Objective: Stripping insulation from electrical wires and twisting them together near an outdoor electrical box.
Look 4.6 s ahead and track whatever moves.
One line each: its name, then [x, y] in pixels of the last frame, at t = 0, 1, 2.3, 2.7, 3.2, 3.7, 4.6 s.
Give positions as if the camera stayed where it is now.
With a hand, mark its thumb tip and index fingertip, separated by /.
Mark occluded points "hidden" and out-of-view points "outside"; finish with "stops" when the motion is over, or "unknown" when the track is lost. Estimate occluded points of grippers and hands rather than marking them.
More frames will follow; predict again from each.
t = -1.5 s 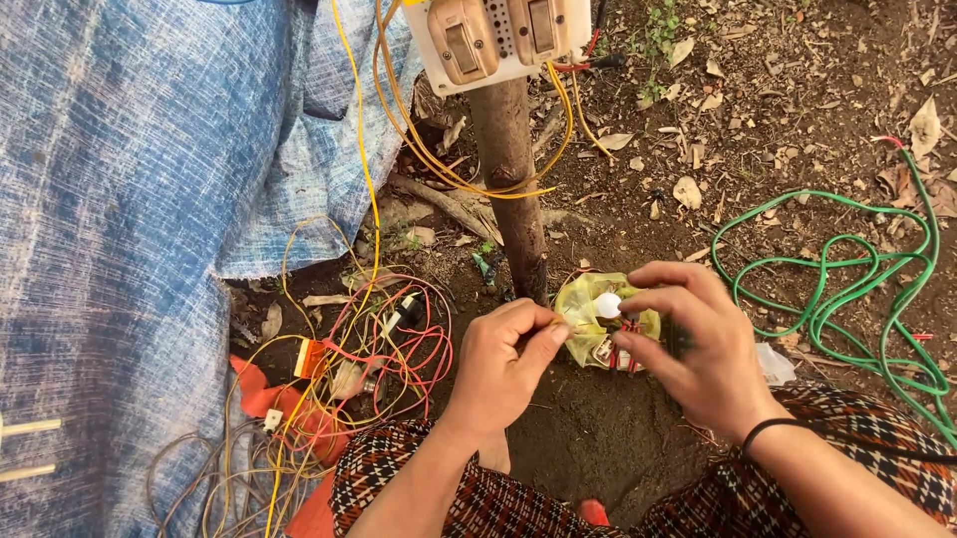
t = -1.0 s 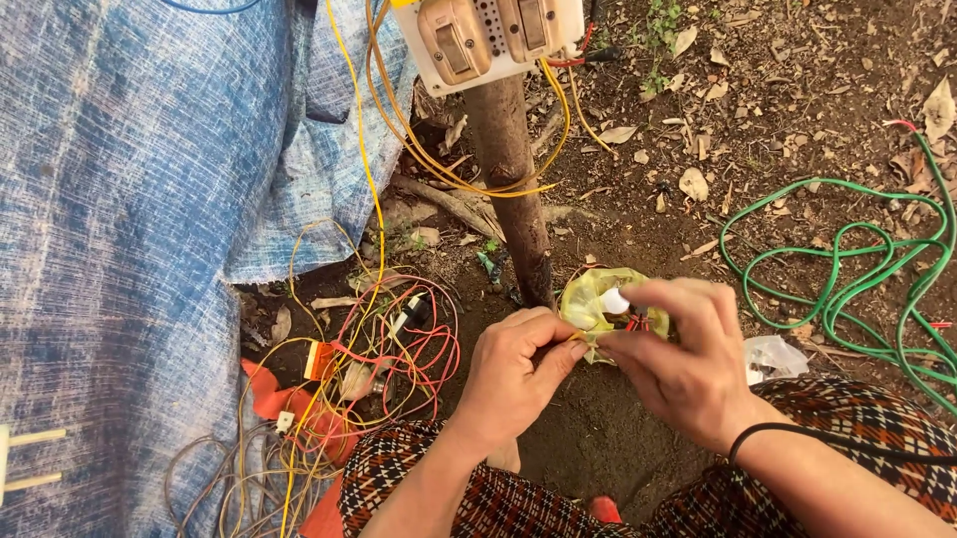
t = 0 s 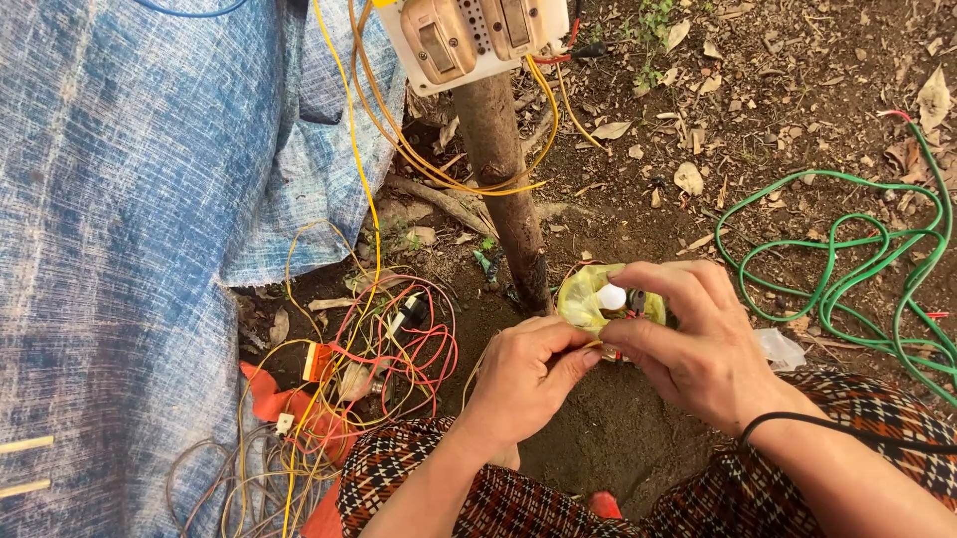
loose pale yellow wire: [589, 345] [589, 324] [604, 301] [595, 313] [606, 305] [612, 313] [553, 362]
dark yellow switchboard wire: [404, 145] [404, 145] [404, 145] [404, 145] [416, 141] [444, 148] [423, 138]
left hand: [597, 357]/[594, 353] [582, 345]/[582, 338] [593, 327]/[591, 318] [589, 310]/[587, 299] [538, 191]/[537, 168] [593, 242]/[590, 222] [574, 232]/[573, 221]
right hand: [613, 342]/[609, 331] [623, 330]/[627, 325] [596, 344]/[568, 310] [598, 327]/[579, 315] [620, 297]/[602, 285] [647, 286]/[644, 276] [592, 229]/[584, 220]

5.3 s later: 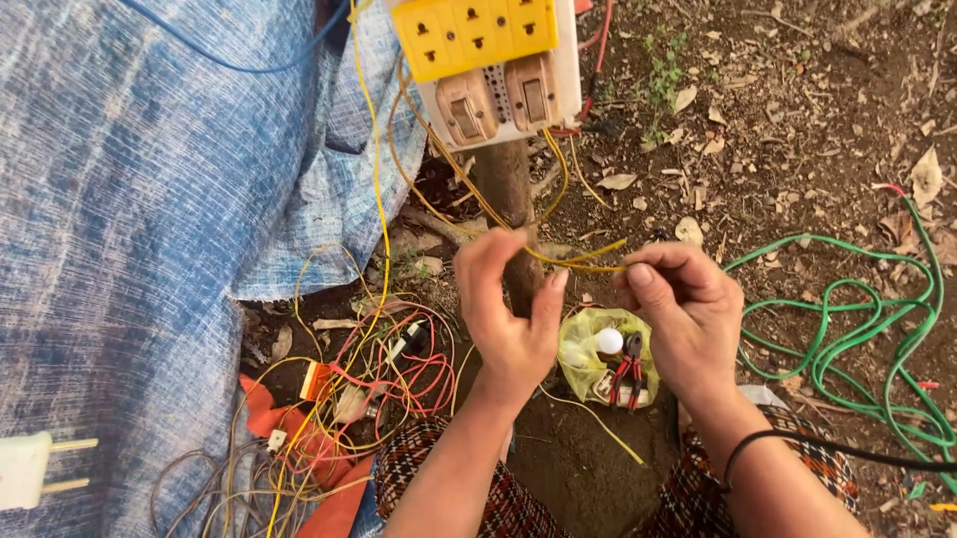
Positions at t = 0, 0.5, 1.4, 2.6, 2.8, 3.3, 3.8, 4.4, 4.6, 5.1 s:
loose pale yellow wire: [561, 399] [561, 399] [561, 399] [561, 399] [565, 277] outside [487, 402] [550, 304] [550, 274] [559, 287]
dark yellow switchboard wire: [493, 217] [543, 195] [522, 189] [513, 170] [523, 178] [521, 210] [492, 244] [462, 231] [443, 218] [440, 205]
left hand: [555, 262]/[528, 231] [582, 418]/[585, 415] [576, 395]/[579, 387] [553, 391]/[550, 393] [558, 396]/[560, 394] [522, 375]/[526, 367] [460, 335]/[470, 324] [575, 287]/[587, 282] [556, 270]/[568, 268] [537, 278]/[548, 270]
right hand: [636, 265]/[625, 264] [670, 271]/[665, 267] [655, 283]/[650, 277] [670, 283]/[666, 274] [673, 272]/[668, 261] [656, 260]/[649, 254] [613, 291]/[608, 286] [581, 281]/[574, 268] [600, 270]/[604, 229] [584, 272]/[584, 268]

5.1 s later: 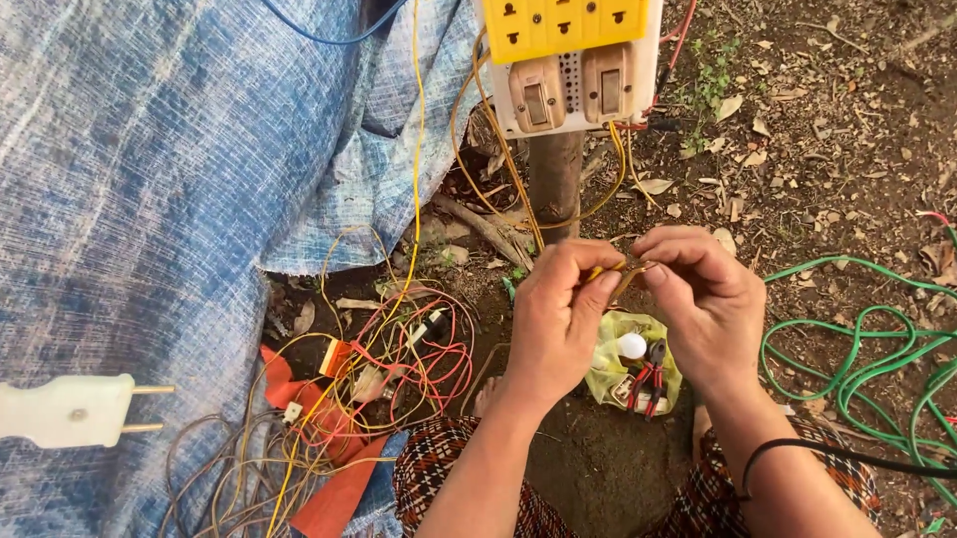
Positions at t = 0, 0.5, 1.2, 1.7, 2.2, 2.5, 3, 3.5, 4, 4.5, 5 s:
loose pale yellow wire: [625, 279] [612, 282] [593, 280] [598, 295] [591, 294] [589, 305] [601, 301] [592, 303] [593, 289] [589, 299] [579, 299]
dark yellow switchboard wire: [516, 179] [514, 176] [506, 183] [503, 189] [496, 181] [499, 181] [484, 185] [489, 183] [484, 174] stops
left hand: [603, 268]/[617, 261] [605, 274]/[607, 271] [593, 288]/[597, 286] [599, 297]/[602, 291] [603, 302]/[602, 292] [603, 318]/[603, 304] [588, 300]/[590, 296] [589, 309]/[590, 296] [591, 288]/[596, 283] [585, 305]/[592, 293] [578, 301]/[584, 295]
right hand: [647, 268]/[645, 263] [633, 266]/[621, 257] [613, 280]/[607, 269] [623, 284]/[616, 280] [618, 290]/[630, 262] [617, 289]/[635, 283] [616, 303]/[607, 305] [613, 291]/[606, 287] [626, 297]/[616, 300] [613, 300]/[627, 315] [615, 289]/[626, 286]

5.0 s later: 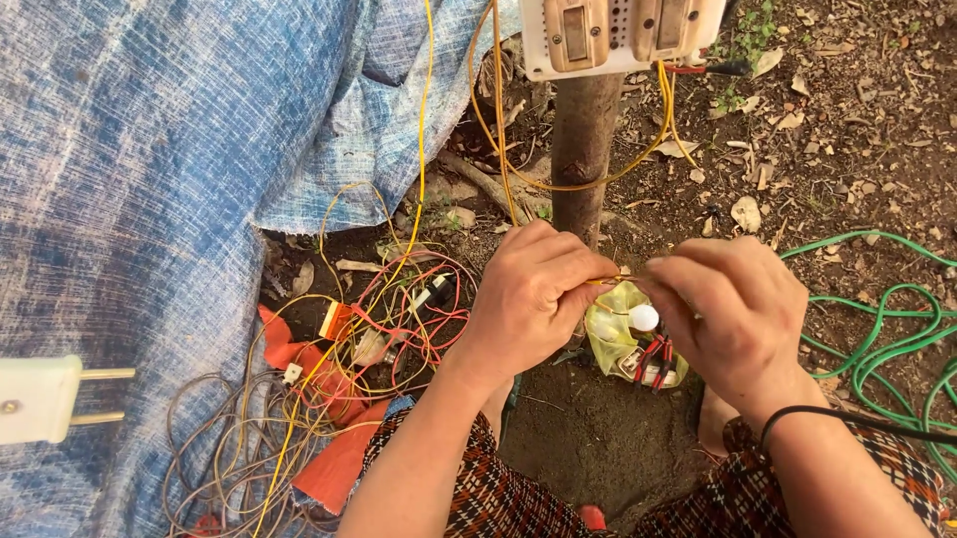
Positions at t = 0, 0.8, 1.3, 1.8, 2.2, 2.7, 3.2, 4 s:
red and black pliers: [658, 353] [654, 337] [657, 347] [711, 268] [721, 262] [689, 279] [687, 281] [681, 284]
loose pale yellow wire: [607, 279] [592, 311] [554, 301] [564, 301] [565, 288] [580, 293] [579, 299] [571, 308]
dark yellow switchboard wire: [501, 134] [492, 128] [475, 131] [465, 124] [470, 130] [477, 130] stops
left hand: [605, 281]/[613, 274] [603, 285]/[608, 281] [564, 283]/[569, 275] [571, 275]/[575, 268] [560, 269]/[576, 255] [576, 275]/[587, 261] [578, 281]/[587, 269] [565, 286]/[580, 282]
right hand: [646, 267]/[661, 265] [647, 349]/[663, 349] [637, 367]/[660, 363] [667, 299]/[684, 283] [744, 265]/[746, 244] [720, 269]/[709, 233] [715, 275]/[709, 239] [714, 278]/[704, 249]

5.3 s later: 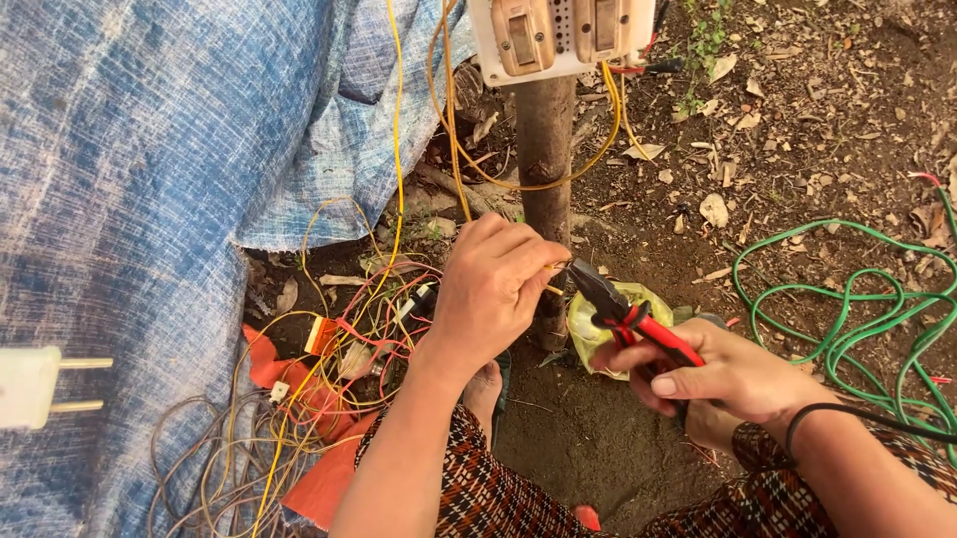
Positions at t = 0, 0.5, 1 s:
red and black pliers: [628, 323] [661, 289] [654, 289]
right hand: [665, 390]/[618, 377] [687, 301]/[678, 281] [675, 292]/[669, 273]

